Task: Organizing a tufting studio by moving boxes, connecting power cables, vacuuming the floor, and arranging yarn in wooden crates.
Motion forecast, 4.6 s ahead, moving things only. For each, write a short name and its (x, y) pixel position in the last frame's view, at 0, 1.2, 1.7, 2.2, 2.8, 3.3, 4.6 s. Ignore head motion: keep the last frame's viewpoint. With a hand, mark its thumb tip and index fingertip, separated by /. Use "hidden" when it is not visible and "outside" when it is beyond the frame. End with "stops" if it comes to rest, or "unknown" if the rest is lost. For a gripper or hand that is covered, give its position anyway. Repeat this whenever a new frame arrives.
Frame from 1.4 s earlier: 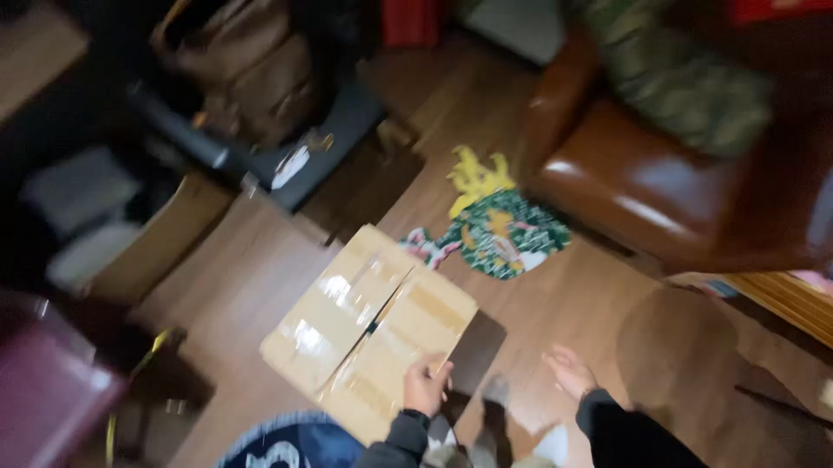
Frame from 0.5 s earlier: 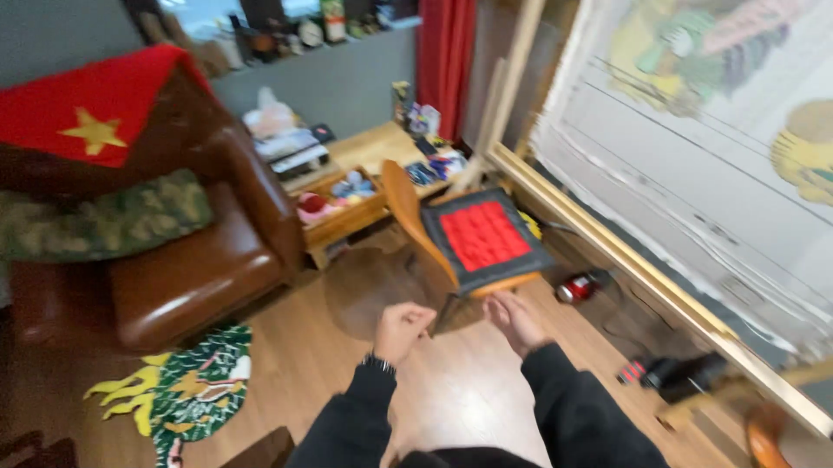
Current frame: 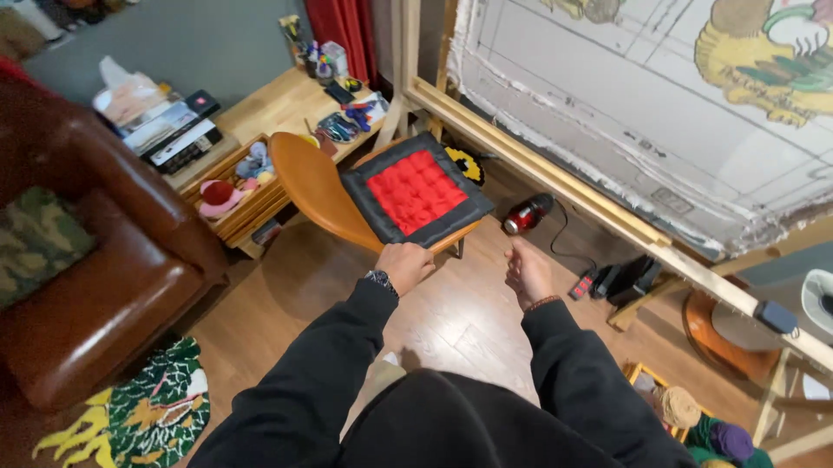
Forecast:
wooden chair with red and black cushion: (388, 198) (378, 236) (360, 296) (372, 294) (388, 248) (388, 248) hidden
left hand: (430, 265)/(429, 267) (375, 301)/(374, 305) (352, 378)/(354, 377) (392, 354)/(390, 343) (613, 203)/(620, 197) (600, 242)/(598, 247) (572, 266)/(568, 263)
right hand: (514, 239)/(505, 254) (537, 258)/(532, 265) (592, 275)/(583, 279) (617, 253)/(609, 257) (618, 251)/(608, 258) (644, 309)/(638, 317) (576, 278)/(585, 275)

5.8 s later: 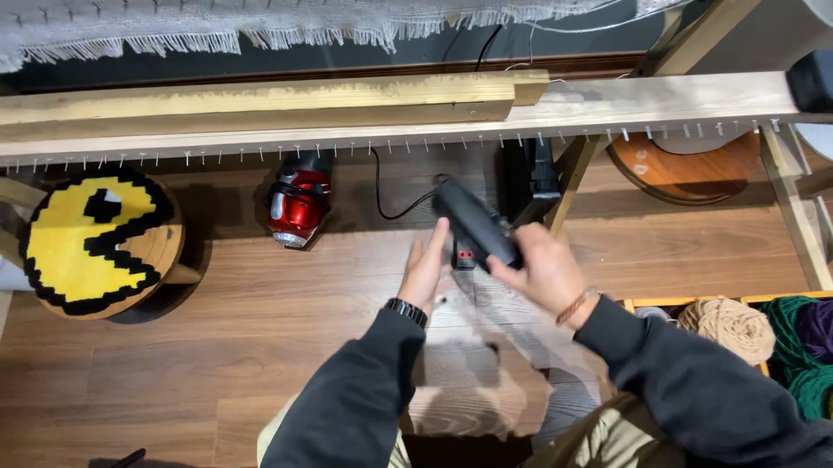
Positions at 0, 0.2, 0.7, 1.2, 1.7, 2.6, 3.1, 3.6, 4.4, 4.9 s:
black power adapter with cable: (476, 225) (431, 269) (441, 272) (426, 267) (402, 258) (403, 267) (418, 286) (365, 249) (391, 242) (436, 266)
left hand: (445, 215)/(420, 237) (394, 223)/(418, 237) (439, 241)/(444, 236) (391, 234)/(447, 238) (343, 223)/(399, 215) (371, 216)/(404, 223) (421, 239)/(422, 248) (326, 209)/(344, 223) (362, 216)/(361, 224) (421, 227)/(412, 220)
right hand: (492, 260)/(515, 245) (466, 333)/(470, 310) (461, 313)/(472, 277) (477, 309)/(465, 292) (533, 234)/(524, 229) (523, 294)/(500, 270) (479, 257)/(478, 264) (538, 336)/(541, 319) (456, 278)/(453, 260) (448, 288)/(458, 270)

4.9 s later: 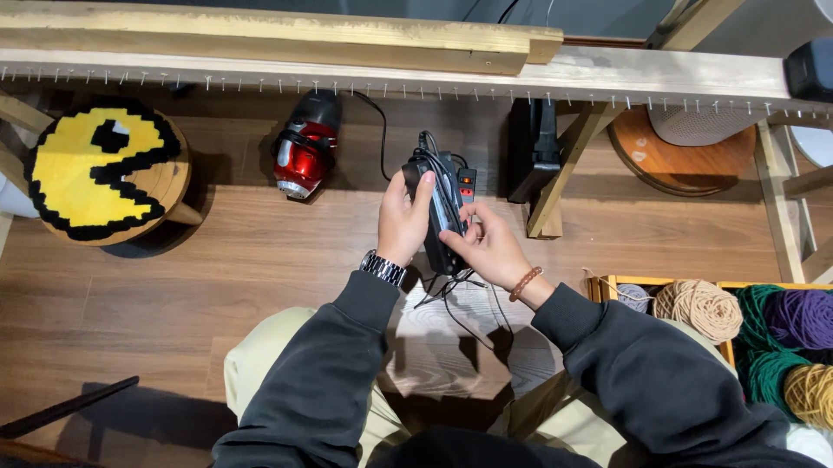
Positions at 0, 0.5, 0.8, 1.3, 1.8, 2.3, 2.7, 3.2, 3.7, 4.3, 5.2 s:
black power adapter with cable: (439, 214) (446, 216) (446, 224) (389, 170) (424, 180) (427, 179) (431, 171) (460, 188) (458, 191) (499, 181) (474, 202)
left hand: (429, 173)/(420, 170) (443, 182)/(429, 172) (438, 188)/(430, 168) (364, 145)/(357, 126) (387, 145)/(388, 137) (406, 160)/(389, 149) (440, 176)/(418, 157) (455, 181)/(435, 148) (428, 160)/(421, 142) (407, 205)/(393, 212) (397, 231)/(372, 174)
right hand: (448, 236)/(458, 221) (457, 217)/(461, 207) (535, 173)/(530, 161) (574, 250)/(560, 257) (485, 249)/(477, 234) (427, 258)/(432, 242) (437, 239)/(428, 221) (428, 264)/(429, 274) (470, 232)/(461, 196) (511, 219)/(527, 190) (491, 243)/(500, 184)

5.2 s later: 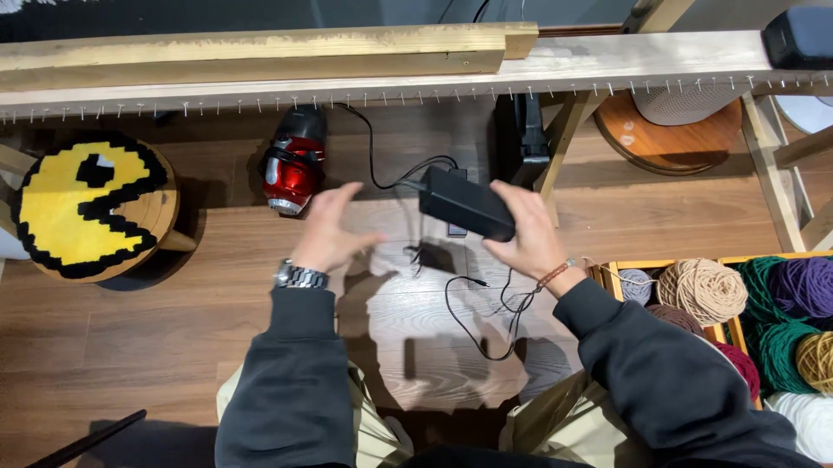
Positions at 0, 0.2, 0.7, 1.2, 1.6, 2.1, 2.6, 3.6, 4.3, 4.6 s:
black power adapter with cable: (466, 204) (449, 205) (509, 186) (516, 190) (454, 202) (388, 232) (365, 254) (313, 286) (324, 267) (325, 265)
black power strip with red sockets: (457, 224) (457, 224) (457, 224) (457, 224) (457, 224) (457, 224) (457, 224) (457, 224) (457, 224) (445, 193)
left hand: (390, 241)/(360, 186) (424, 249)/(421, 249) (332, 243)/(325, 236) (280, 217)/(283, 195) (367, 178)/(382, 197) (390, 198)/(392, 181) (365, 237)/(399, 189) (312, 228)/(314, 229) (319, 207)/(325, 216) (321, 202)/(330, 212)
right hand: (487, 243)/(489, 183) (462, 249)/(466, 196) (511, 226)/(540, 193) (503, 218)/(535, 216) (449, 239)/(463, 226) (429, 256)/(424, 231) (433, 282)/(430, 257) (454, 181)/(463, 185) (456, 185)/(460, 186) (458, 187)/(457, 187)

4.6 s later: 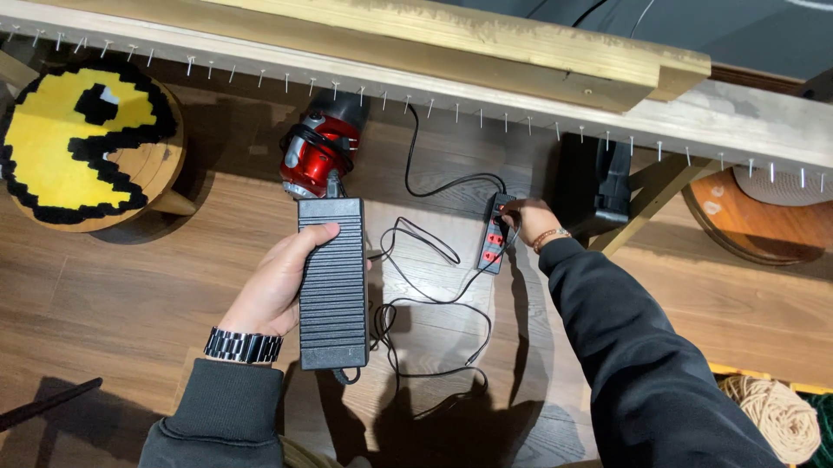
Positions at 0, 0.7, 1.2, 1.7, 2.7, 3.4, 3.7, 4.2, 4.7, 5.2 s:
black power adapter with cable: (332, 282) (341, 271) (352, 272) (416, 266) (479, 270) (490, 192) (501, 191) (516, 181) stops
black power strip with red sockets: (496, 234) (534, 188) (546, 183) (546, 183) (546, 183) (546, 183) (546, 183) (546, 183) (548, 177) (545, 185)
left hand: (343, 227)/(352, 236) (342, 219)/(350, 222) (361, 220)/(364, 221) (419, 243)/(421, 231) (438, 245)/(427, 242) (412, 288)/(402, 267) (409, 271)/(404, 258) (425, 294)/(423, 288) (420, 299)/(418, 302) (423, 297)/(417, 299)
right hand: (504, 216)/(503, 214) (548, 195)/(547, 184) (397, 282)/(387, 250) (486, 203)/(492, 190) (462, 277)/(492, 259) (469, 216)/(496, 194) (479, 221)/(504, 192) (487, 218)/(514, 222) (512, 200)/(542, 196) (516, 215)/(530, 205)

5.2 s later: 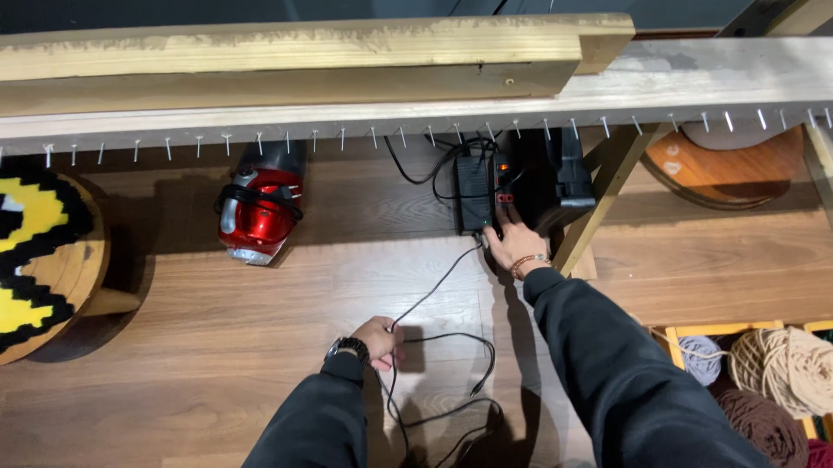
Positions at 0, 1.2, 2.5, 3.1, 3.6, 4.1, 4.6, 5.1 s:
black power strip with red sockets: (504, 189) (498, 205) (498, 205) (498, 205) (498, 205) hidden hidden hidden
red handheld vacuum cleaner: (262, 205) (263, 205) (313, 386) outside hidden hidden hidden hidden
left hand: (408, 337)/(403, 340) (252, 218)/(218, 213) outside/(64, 465) unknown
right hand: (482, 226)/(494, 212) (540, 316)/(543, 300) (284, 408)/(308, 408) outside unknown

